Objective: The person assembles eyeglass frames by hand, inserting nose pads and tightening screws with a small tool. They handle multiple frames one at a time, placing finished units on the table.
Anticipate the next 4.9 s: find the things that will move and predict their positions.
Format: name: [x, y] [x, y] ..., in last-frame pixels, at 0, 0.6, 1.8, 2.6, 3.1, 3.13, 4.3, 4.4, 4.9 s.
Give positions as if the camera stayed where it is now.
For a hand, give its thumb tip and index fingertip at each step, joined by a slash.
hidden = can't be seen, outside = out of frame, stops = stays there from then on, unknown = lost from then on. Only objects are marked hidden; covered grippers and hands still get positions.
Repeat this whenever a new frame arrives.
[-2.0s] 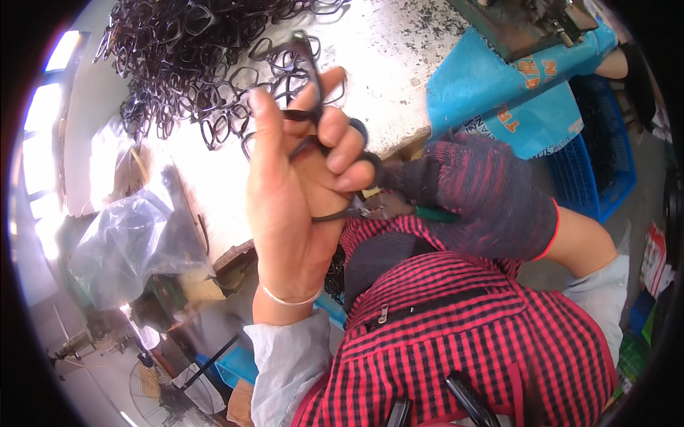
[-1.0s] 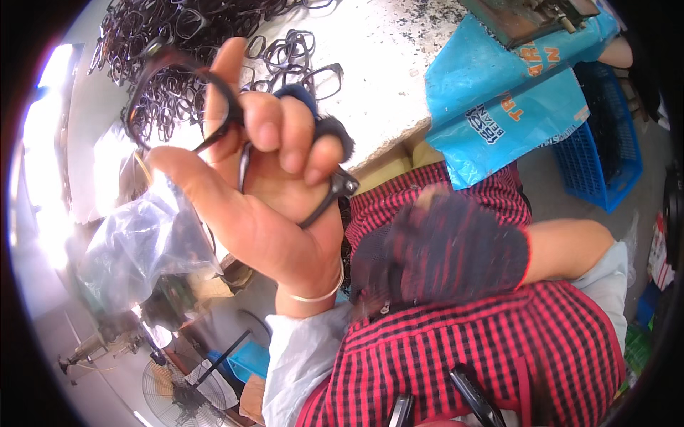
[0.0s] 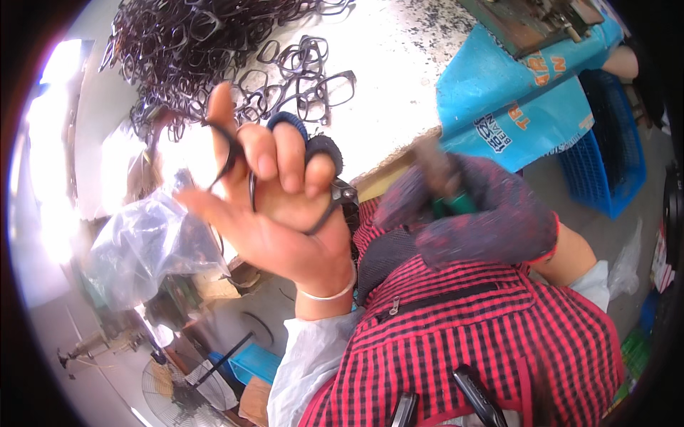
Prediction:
green-handled cutting pliers: [447, 187] [419, 216] [403, 209] [404, 216] [407, 215] [407, 217] [447, 201] [427, 215] [412, 214]
dark eyeglass frame: [248, 160] [265, 202] hidden hidden hidden hidden hidden hidden hidden
dark eyeglass frame: [326, 94] [326, 94] [286, 146] [245, 215] [255, 221] [254, 221] [293, 154] [309, 149] [323, 150]
left hand: [168, 203]/[222, 84] [205, 203]/[269, 150] [211, 118]/[298, 42] [165, 265]/[188, 102] [177, 287]/[192, 111] [176, 290]/[190, 111] [228, 141]/[298, 74] [237, 127]/[320, 73] [256, 111]/[340, 77]
right hand: [410, 243]/[378, 198] [417, 234]/[389, 211] [416, 220]/[390, 172] [419, 230]/[393, 185] [415, 230]/[391, 189] [415, 229]/[391, 188] [448, 227]/[421, 174] [438, 220]/[401, 178] [441, 215]/[410, 183]

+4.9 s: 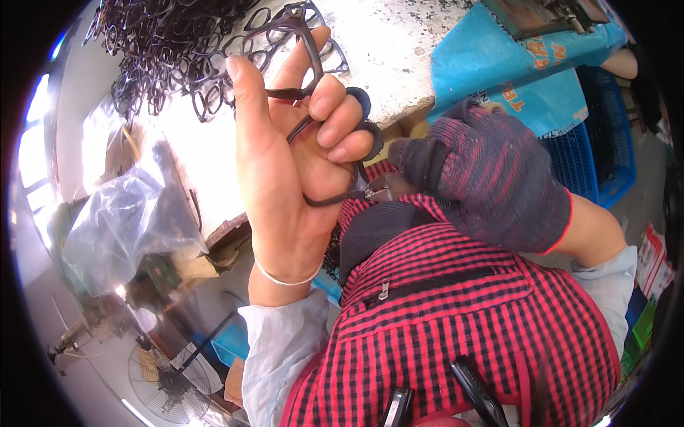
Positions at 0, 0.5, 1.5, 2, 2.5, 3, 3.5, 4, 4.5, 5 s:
green-handled cutting pliers: [404, 186] [399, 200] [426, 168] [371, 167] [393, 173] [488, 122] [448, 144] [443, 156] [368, 171] [382, 191]
dark eyeglass frame: [310, 109] [299, 114] [179, 154] [205, 173] [205, 158] [233, 235] hidden hidden hidden hidden
dark eyeglass frame: hidden hidden [291, 12] [291, 12] [291, 12] [291, 12] [270, 15] [220, 91] [259, 89] [191, 172]
left hand: [237, 62]/[334, 34] [205, 74]/[318, 32] [99, 243]/[122, 71] [122, 310]/[110, 91] [120, 255]/[128, 84] [194, 250]/[222, 187] [283, 12]/[278, 5] [179, 89]/[275, 9] [199, 69]/[287, 7] [128, 274]/[111, 91]
right hand: [434, 189]/[404, 152] [441, 172]/[407, 134] [405, 185]/[407, 137] [407, 168]/[393, 126] [398, 189]/[396, 136] [478, 131]/[434, 99] [441, 189]/[417, 124] [435, 186]/[419, 119] [429, 173]/[390, 132] [408, 209]/[382, 158]

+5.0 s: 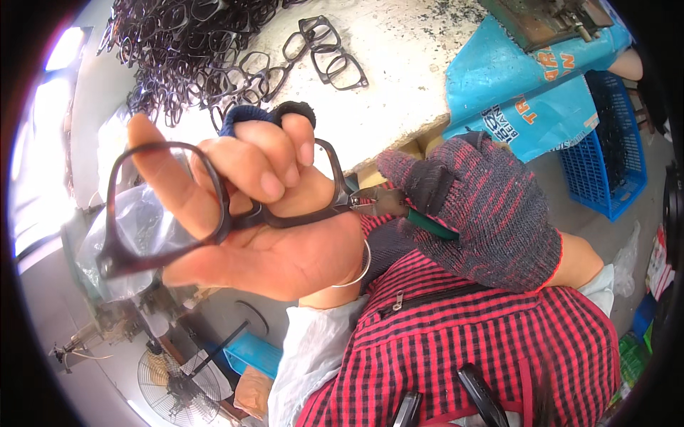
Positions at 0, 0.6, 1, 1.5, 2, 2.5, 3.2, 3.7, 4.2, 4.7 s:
green-handled cutting pliers: [402, 209] [411, 210] [491, 162] [421, 195] [434, 205] [410, 197] [403, 193] [427, 190] [459, 162] [489, 151]
dark eyeglass frame: [240, 213] [271, 272] [278, 147] [352, 114] [368, 113] [435, 138] [268, 198] [292, 163] [299, 119] [286, 236]
left hand: [158, 291]/[136, 115] [172, 251]/[196, 87] [321, 176]/[277, 82] [241, 89]/[336, 47] [264, 83]/[330, 38] [212, 121]/[284, 40] [183, 326]/[134, 170] [171, 209]/[182, 103] [232, 106]/[286, 46] [261, 229]/[291, 191]
right hand: [426, 226]/[401, 178] [424, 222]/[397, 177] [483, 229]/[436, 162] [456, 179]/[430, 142] [447, 208]/[434, 177] [456, 168]/[450, 145] [426, 216]/[418, 185] [416, 217]/[406, 180] [435, 217]/[419, 179] [454, 200]/[417, 162]

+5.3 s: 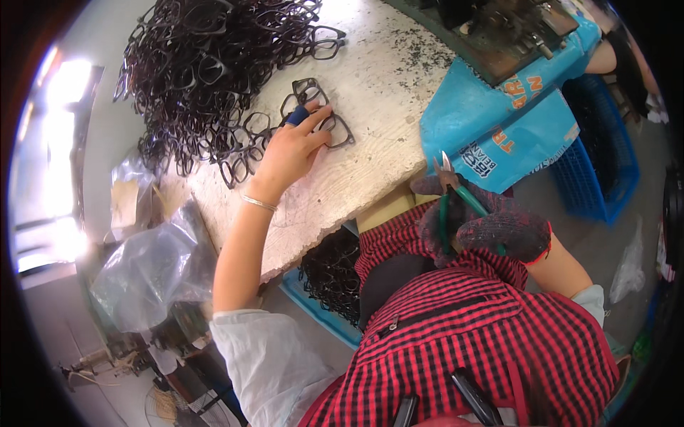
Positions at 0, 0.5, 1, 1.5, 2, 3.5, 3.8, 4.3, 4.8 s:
green-handled cutting pliers: [452, 192] [415, 197] [379, 233] [391, 231] [385, 245] [425, 227] [406, 231] [419, 234] [397, 234]
dark eyeglass frame: [325, 115] [302, 159] [300, 177] [310, 174] [274, 221] [333, 168] [330, 177] [338, 177] [332, 180]
left hand: [315, 138]/[326, 134] [248, 144]/[289, 92] [261, 151]/[308, 110] [265, 148]/[320, 103] [191, 261]/[204, 158] [269, 160]/[322, 115] [280, 154]/[337, 123] [285, 147]/[346, 125] [254, 150]/[335, 116]
right hand: [467, 234]/[424, 185] [400, 240]/[378, 178] [403, 241]/[384, 207] [412, 240]/[385, 210] [403, 251]/[377, 206] [423, 247]/[407, 199] [433, 237]/[418, 208] [424, 243]/[402, 213] [427, 218]/[407, 193]

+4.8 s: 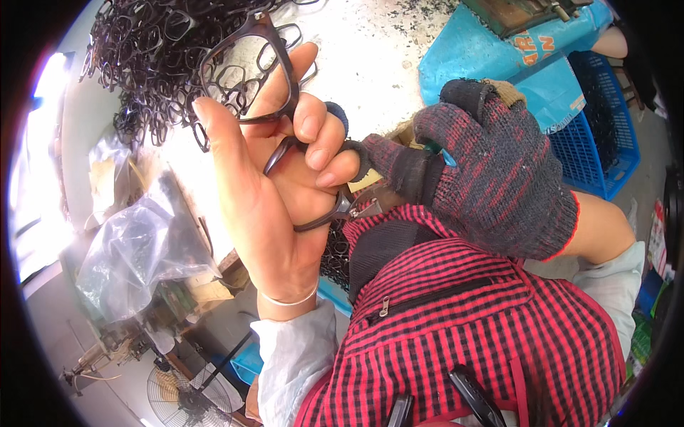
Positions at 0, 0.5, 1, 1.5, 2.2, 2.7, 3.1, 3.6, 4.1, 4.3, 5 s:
green-handled cutting pliers: [390, 200] [406, 222] [381, 184] [405, 188] [387, 185] [417, 176] [379, 184] [352, 193] [446, 150] [429, 145] [380, 196]
dark eyeglass frame: [291, 128] [205, 188] [224, 198] [280, 109] [289, 112] [287, 107] [259, 121] [210, 181] hidden hidden hidden
dark eyeglass frame: [294, 52] [294, 52] [294, 52] [294, 52] [294, 52] [294, 52] [294, 52] [294, 52] [294, 52] [289, 56] [262, 123]
left hand: [194, 105]/[305, 55] [135, 281]/[152, 114] [156, 319]/[151, 121] [188, 100]/[293, 42] [201, 81]/[313, 46] [199, 76]/[313, 43] [162, 134]/[259, 54] [148, 273]/[168, 132] [215, 172]/[209, 157] [293, 54]/[293, 41] [182, 93]/[296, 31]
right hand: [427, 179]/[401, 148] [397, 237]/[391, 200] [414, 184]/[388, 137] [421, 185]/[397, 155] [413, 178]/[399, 155] [397, 214]/[385, 179] [389, 197]/[378, 175] [357, 210]/[342, 176] [475, 173]/[441, 142] [464, 150]/[406, 141] [418, 198]/[382, 152]

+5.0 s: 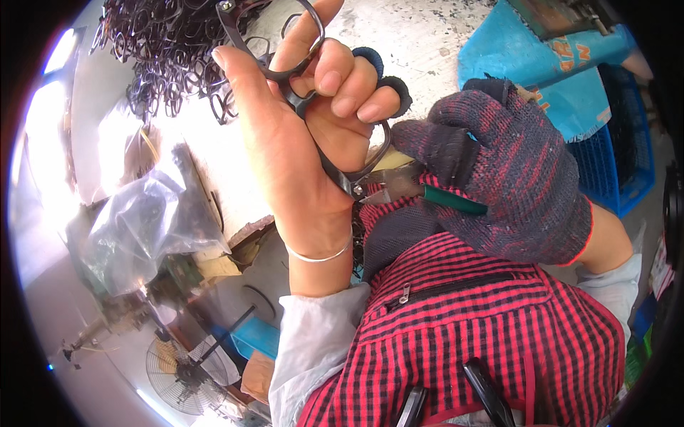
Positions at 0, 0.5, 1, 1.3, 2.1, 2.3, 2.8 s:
green-handled cutting pliers: [415, 187] [455, 178] [405, 197] [400, 183] [455, 185] [435, 173] [442, 170]
dark eyeglass frame: [299, 96] [254, 119] [234, 209] [281, 130] [288, 73] [285, 76] [351, 73]
left hand: [205, 57]/[343, 0] [153, 133]/outside [131, 282]/[162, 38] [154, 138]/[268, 7] [211, 80]/[311, 16] [210, 68]/[317, 5] [268, 35]/[366, 13]
right hand: [452, 192]/[423, 141] [432, 218]/[411, 161] [422, 213]/[400, 163] [439, 181]/[408, 140] [447, 208]/[432, 138] [456, 188]/[429, 127] [469, 180]/[450, 133]

